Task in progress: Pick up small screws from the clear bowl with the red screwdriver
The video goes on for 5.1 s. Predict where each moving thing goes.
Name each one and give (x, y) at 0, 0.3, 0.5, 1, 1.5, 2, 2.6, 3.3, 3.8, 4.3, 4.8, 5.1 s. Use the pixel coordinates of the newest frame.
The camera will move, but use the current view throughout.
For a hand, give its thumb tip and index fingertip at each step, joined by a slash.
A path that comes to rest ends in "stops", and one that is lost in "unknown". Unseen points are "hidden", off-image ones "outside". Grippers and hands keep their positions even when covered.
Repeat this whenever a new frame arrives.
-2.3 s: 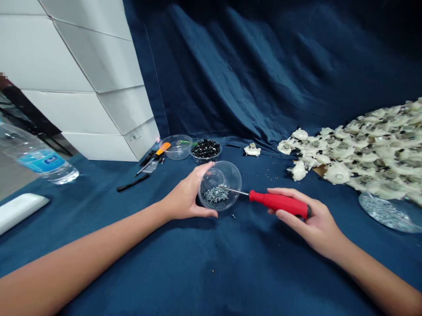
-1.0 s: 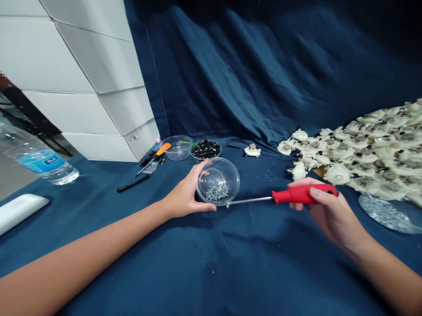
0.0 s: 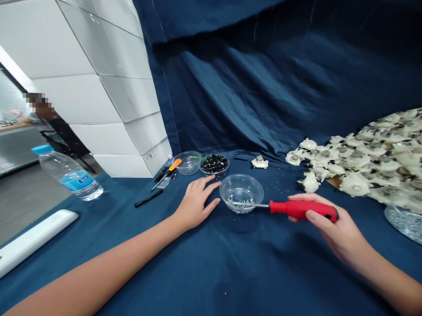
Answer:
red screwdriver: (286, 208) (272, 216) (276, 209) (279, 203) (275, 210) (271, 214) (273, 208) (270, 208) stops
clear bowl of silver screws: (241, 193) (242, 190) (246, 183) (250, 177) stops
left hand: (219, 198)/(223, 184) (212, 190)/(213, 171) (209, 187)/(211, 184) (211, 191)/(214, 180) (208, 188)/(207, 188) (224, 207)/(229, 196) (206, 193)/(201, 191) (187, 141)/(185, 129) unknown
right hand: (302, 210)/(290, 200) (282, 228)/(273, 209) (283, 221)/(276, 203) (284, 216)/(279, 198) (284, 218)/(277, 204) (279, 222)/(272, 208) (286, 204)/(278, 200) (284, 202)/(276, 201) stops

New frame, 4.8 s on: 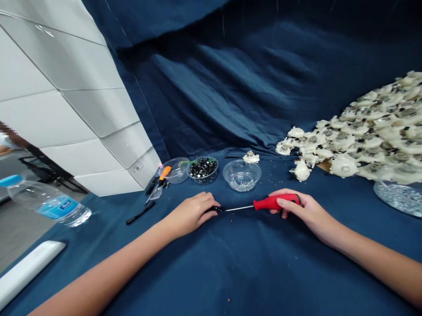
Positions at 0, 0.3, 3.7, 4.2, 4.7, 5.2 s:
red screwdriver: (264, 204) (265, 204) (258, 199) (258, 199) (258, 199) (275, 194)
small silver screw: hidden hidden (222, 199) (222, 199) (222, 199) (234, 199)
left hand: (218, 213)/(222, 210) (204, 172)/(205, 171) unknown

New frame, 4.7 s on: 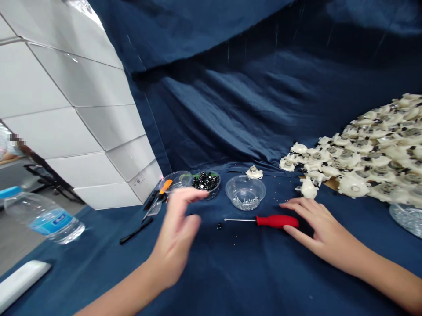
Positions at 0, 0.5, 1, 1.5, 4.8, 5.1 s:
red screwdriver: (264, 220) (283, 216) (281, 228) (278, 226) (279, 220) (279, 220)
small black plastic piece: (220, 226) (219, 227) (219, 230) (223, 232) (221, 239) (221, 239)
small silver screw: (226, 219) (238, 221) (230, 245) (227, 227) (238, 218) (239, 219)
left hand: (194, 222)/(200, 210) (222, 230)/(220, 228) (223, 236)/(217, 232) (230, 237)/(222, 233) unknown
right hand: (286, 226)/(279, 208) (298, 212)/(297, 211) (303, 217)/(283, 215) (302, 217)/(283, 217) (295, 218)/(283, 213) (295, 219)/(282, 214)

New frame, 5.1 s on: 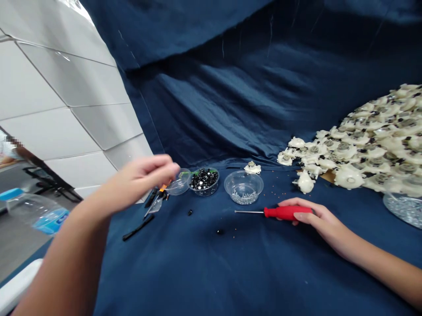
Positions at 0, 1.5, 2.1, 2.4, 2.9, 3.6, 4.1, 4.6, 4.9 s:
red screwdriver: (276, 212) (279, 207) (280, 203) (279, 203) (280, 203) (281, 210) stops
small black plastic piece: (220, 232) (231, 212) (230, 204) (229, 201) (232, 203) (231, 205) (232, 206) stops
small silver screw: (236, 212) hidden (234, 206) (232, 203) hidden hidden hidden hidden hidden
left hand: (186, 180)/(176, 189) (232, 219)/(232, 216) (233, 208)/(233, 204) (232, 204)/(231, 205) (234, 204)/(234, 209) (238, 209)/(234, 213) (237, 208)/(235, 214) (239, 213)/(234, 216) (238, 215)/(235, 216)
right hand: (291, 210)/(279, 206) (296, 200)/(283, 199) (300, 197)/(284, 194) (299, 199)/(284, 195) (299, 199)/(285, 195) (295, 199)/(286, 200) (294, 201)/(290, 206) (295, 203)/(291, 204) (293, 206)/(291, 201)

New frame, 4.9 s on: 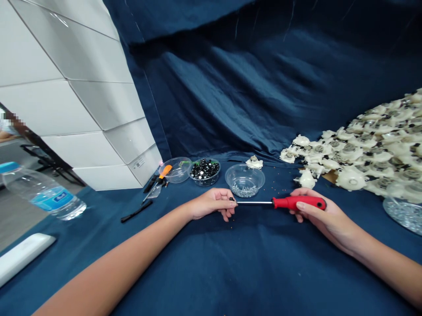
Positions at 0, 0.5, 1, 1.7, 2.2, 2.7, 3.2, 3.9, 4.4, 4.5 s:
right hand: (294, 201)/(292, 196) (301, 193)/(292, 199) (299, 195)/(294, 196) (296, 202)/(293, 197) (296, 198)/(290, 195) (301, 193)/(292, 196) (294, 201)/(292, 200) (299, 202)/(297, 200) (298, 193)/(305, 217) (298, 193)/(304, 214)

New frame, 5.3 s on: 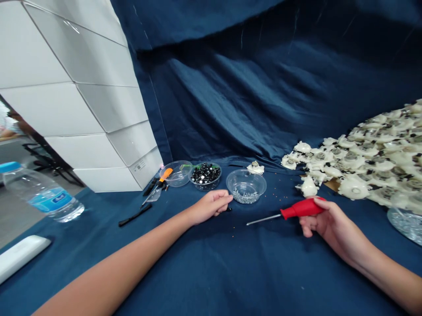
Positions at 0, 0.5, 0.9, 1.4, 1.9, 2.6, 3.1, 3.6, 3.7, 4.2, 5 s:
red screwdriver: (289, 212) (285, 211) (288, 203) (286, 207) (287, 210) (284, 210) (284, 218) (284, 211) (284, 211) (283, 210) (281, 214)
small black plastic piece: (229, 208) (234, 204) (238, 201) (237, 204) (237, 204) (237, 205) (237, 205) (236, 206) (236, 206) stops
left hand: (236, 196)/(222, 206) (238, 216)/(233, 215) (238, 203)/(242, 202) (239, 206)/(239, 207) (240, 206)/(240, 209) (240, 208)/(239, 211) (241, 211)/(240, 208) (242, 212)/(240, 209) (241, 211)/(239, 209) (240, 209)/(238, 208) (239, 209)/(238, 205)
right hand: (310, 196)/(301, 211) (304, 200)/(290, 201) (310, 198)/(292, 197) (305, 206)/(293, 200) (308, 218)/(298, 205) (303, 215)/(298, 208) (301, 203)/(293, 210) (305, 200)/(303, 216) (304, 201)/(299, 212) (302, 206)/(296, 207) (301, 202)/(295, 209)

